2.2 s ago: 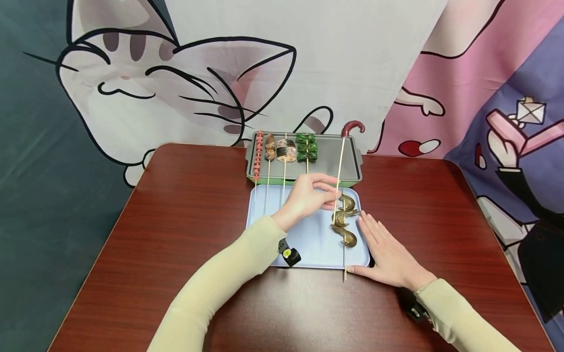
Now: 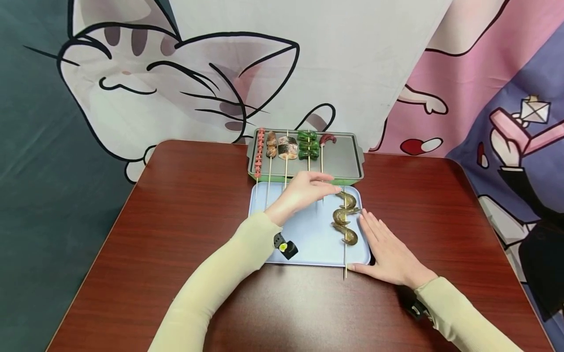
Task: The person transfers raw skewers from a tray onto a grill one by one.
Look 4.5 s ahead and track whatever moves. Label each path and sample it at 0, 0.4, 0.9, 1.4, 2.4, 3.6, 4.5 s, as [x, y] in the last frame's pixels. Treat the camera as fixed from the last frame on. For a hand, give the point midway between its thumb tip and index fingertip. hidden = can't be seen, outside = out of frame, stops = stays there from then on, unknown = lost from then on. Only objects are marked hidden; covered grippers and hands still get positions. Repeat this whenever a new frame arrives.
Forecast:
raw shrimp skewer: [344, 217] [344, 217] [344, 217] [344, 217] [343, 217] [353, 218] [367, 155]
left hand: [337, 183] [343, 207] [340, 237] [346, 251] [349, 254] [352, 260] [369, 203]

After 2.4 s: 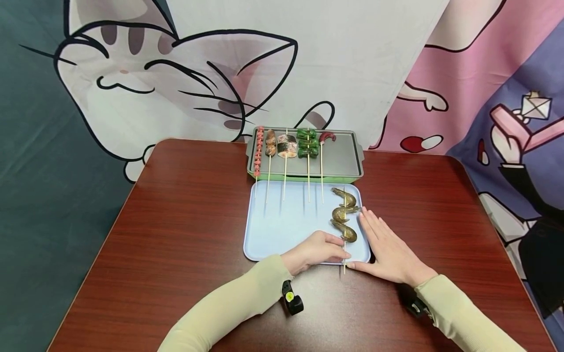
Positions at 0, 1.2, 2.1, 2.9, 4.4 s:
raw shrimp skewer: [343, 215] [353, 216] [366, 153] [347, 155] [346, 154]
left hand: [349, 252] [351, 259] [368, 201] [355, 185] [330, 150]

